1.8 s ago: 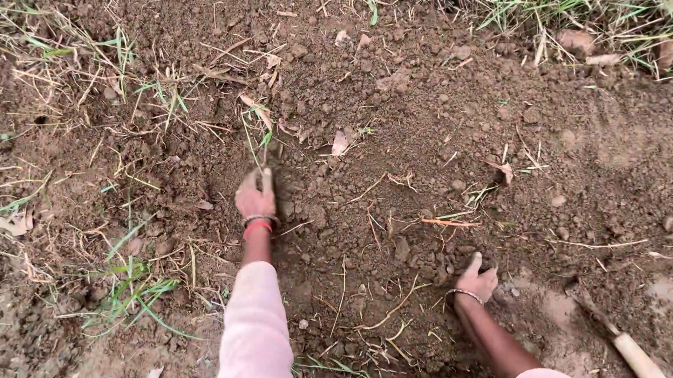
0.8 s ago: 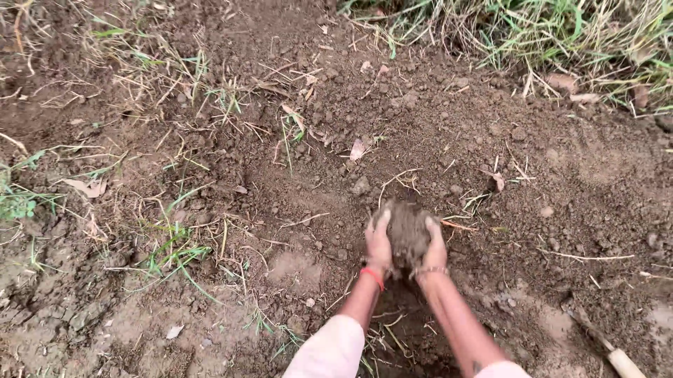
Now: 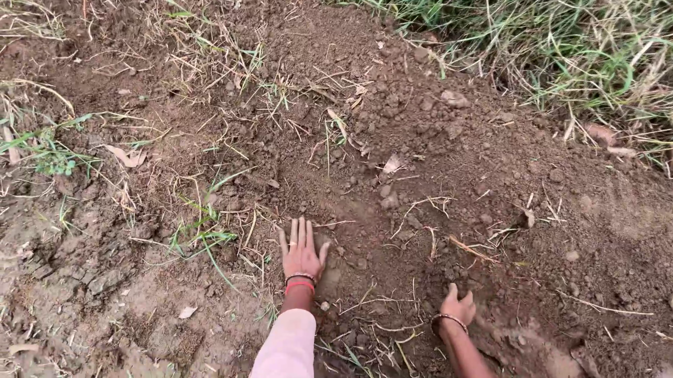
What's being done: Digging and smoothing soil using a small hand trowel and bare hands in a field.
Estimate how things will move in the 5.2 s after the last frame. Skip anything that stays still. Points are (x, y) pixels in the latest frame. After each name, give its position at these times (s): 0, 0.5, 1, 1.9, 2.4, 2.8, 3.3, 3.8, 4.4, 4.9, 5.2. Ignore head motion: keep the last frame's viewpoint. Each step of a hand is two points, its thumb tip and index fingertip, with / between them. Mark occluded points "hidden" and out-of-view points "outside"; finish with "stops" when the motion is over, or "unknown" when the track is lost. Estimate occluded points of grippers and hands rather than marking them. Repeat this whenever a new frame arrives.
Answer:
left hand: (327, 242)/(306, 220) (320, 257)/(309, 235) (320, 263)/(311, 239) (318, 264)/(309, 239) (323, 262)/(314, 239) (322, 259)/(314, 235) (332, 240)/(312, 226) (333, 240)/(322, 227) stops
right hand: (452, 284)/(473, 290) (373, 233)/(387, 224) (377, 234)/(395, 240) (341, 222)/(365, 197) (333, 196)/(335, 166) (320, 196)/(312, 174) (221, 173)/(212, 132) (275, 181)/(256, 162) (253, 195)/(245, 185) (250, 163)/(244, 138) (298, 187)/(293, 162)

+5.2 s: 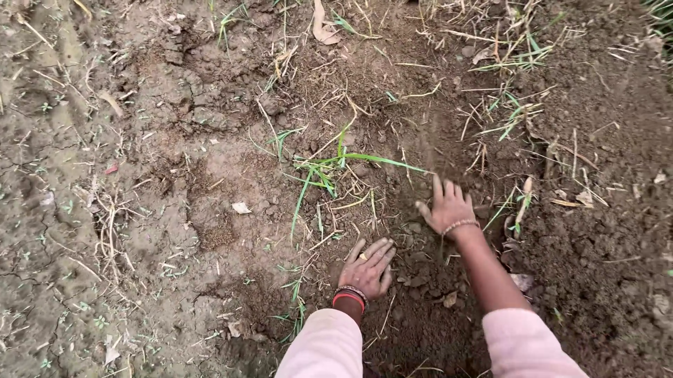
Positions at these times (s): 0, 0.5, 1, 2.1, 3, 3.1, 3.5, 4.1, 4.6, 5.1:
handful of soil with roots: hidden hidden (414, 325) (429, 345) hidden hidden hidden hidden hidden hidden
small green weed sprig: (515, 210) (515, 210) (515, 210) (515, 210) (515, 210) (515, 210) (515, 210) (574, 175) (516, 198) (508, 190)
left hand: (388, 271)/(393, 248) (386, 271)/(391, 248) (433, 267)/(427, 233) (412, 305)/(416, 297) (385, 306)/(374, 273) (382, 306)/(369, 271) (375, 306)/(374, 276) (373, 299)/(377, 273) (375, 302)/(379, 274) (372, 297)/(376, 271)
right hand: (417, 200)/(436, 174) (414, 205)/(438, 172) (432, 314)/(455, 287) (458, 340)/(441, 322) outside/(411, 358) outside/(405, 352) (416, 306)/(397, 285) (569, 177)/(581, 159) (497, 207)/(535, 176) (505, 170)/(549, 129)

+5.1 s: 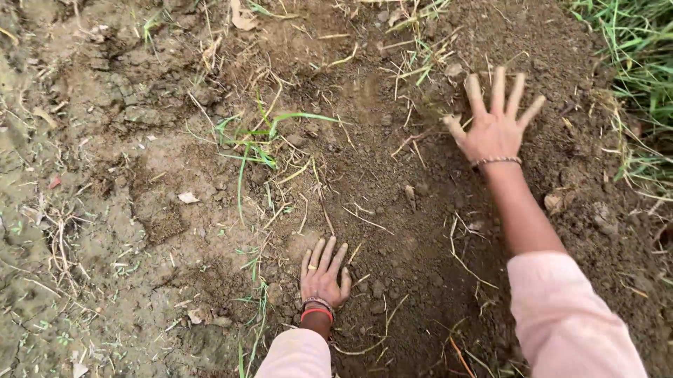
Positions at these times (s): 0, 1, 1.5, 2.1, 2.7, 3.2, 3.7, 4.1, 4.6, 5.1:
left hand: (344, 270)/(344, 244) (340, 272)/(342, 244) (342, 270)/(343, 241) (343, 270)/(343, 242) (339, 270)/(340, 241) (340, 269)/(342, 241) (341, 267)/(343, 238) (336, 266)/(337, 238) (335, 269)/(337, 243) (329, 268)/(331, 242)
right hand: (446, 122)/(478, 76) (471, 106)/(500, 78) (374, 295)/(367, 273) (363, 131)/(374, 125) (387, 240)/(382, 213) (419, 149)/(407, 133) (428, 102)/(445, 66) (461, 65)/(490, 33) (474, 134)/(498, 105) (524, 183)/(561, 159)

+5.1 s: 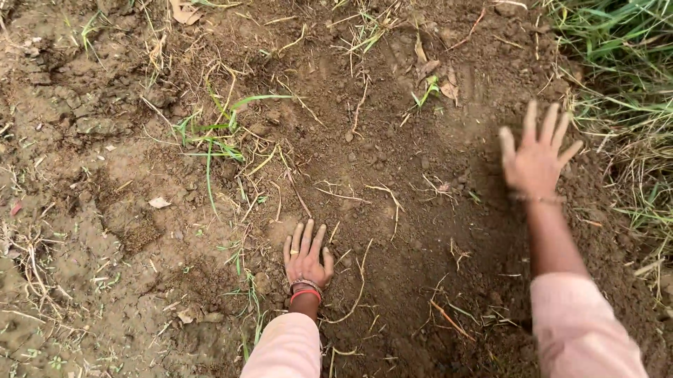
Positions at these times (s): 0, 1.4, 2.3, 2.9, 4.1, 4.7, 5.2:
left hand: (324, 248)/(322, 223) (327, 249)/(314, 226) (356, 222)/(356, 217) (373, 219)/(381, 214) (383, 210)/(383, 207) (386, 220)/(385, 218) (391, 194)/(391, 196)
right hand: (497, 136)/(527, 109) (500, 215)/(537, 185) (488, 208)/(517, 191) (486, 199)/(520, 178) (498, 204)/(531, 180) (499, 214)/(532, 189) unknown

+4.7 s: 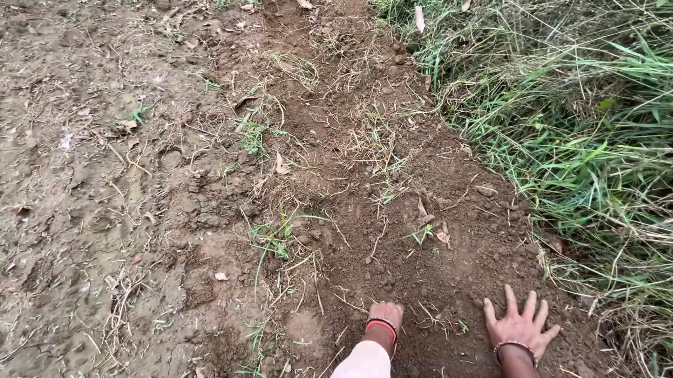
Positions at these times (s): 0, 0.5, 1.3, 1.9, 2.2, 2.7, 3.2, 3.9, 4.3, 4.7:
left hand: (394, 310)/(394, 311) (400, 289)/(400, 293) (392, 370)/(409, 363) (386, 359)/(375, 303) (393, 325)/(397, 288) (395, 211)/(381, 192) (420, 268)/(410, 252) (409, 240)/(393, 230) (426, 259)/(403, 243) (463, 227)/(421, 212)

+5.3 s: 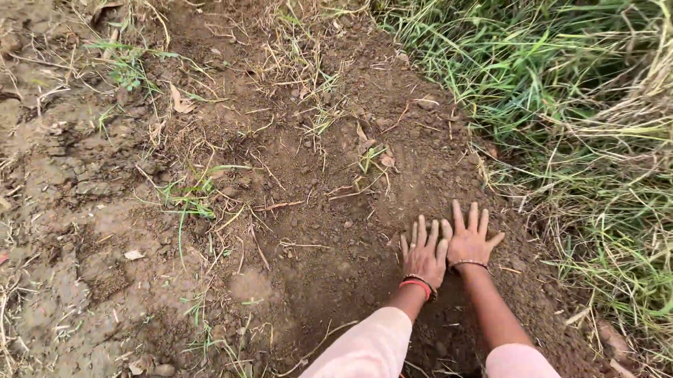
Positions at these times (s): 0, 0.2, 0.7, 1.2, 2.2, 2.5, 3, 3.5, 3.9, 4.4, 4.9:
left hand: (446, 241)/(433, 219) (439, 246)/(426, 218) (413, 292)/(409, 270) (413, 220)/(391, 208) (422, 242)/(421, 243) (432, 241)/(430, 236) (427, 236)/(427, 229) (431, 247)/(434, 234) (428, 259)/(430, 243) stops
right hand: (448, 221)/(463, 200) (445, 233)/(470, 209) (451, 236)/(472, 214) (408, 220)/(396, 213) (467, 233)/(470, 225) (445, 249)/(450, 235) (442, 249)/(438, 244) (453, 263)/(454, 246) (463, 253)/(459, 241) (455, 268)/(453, 251) (450, 261)/(448, 254)

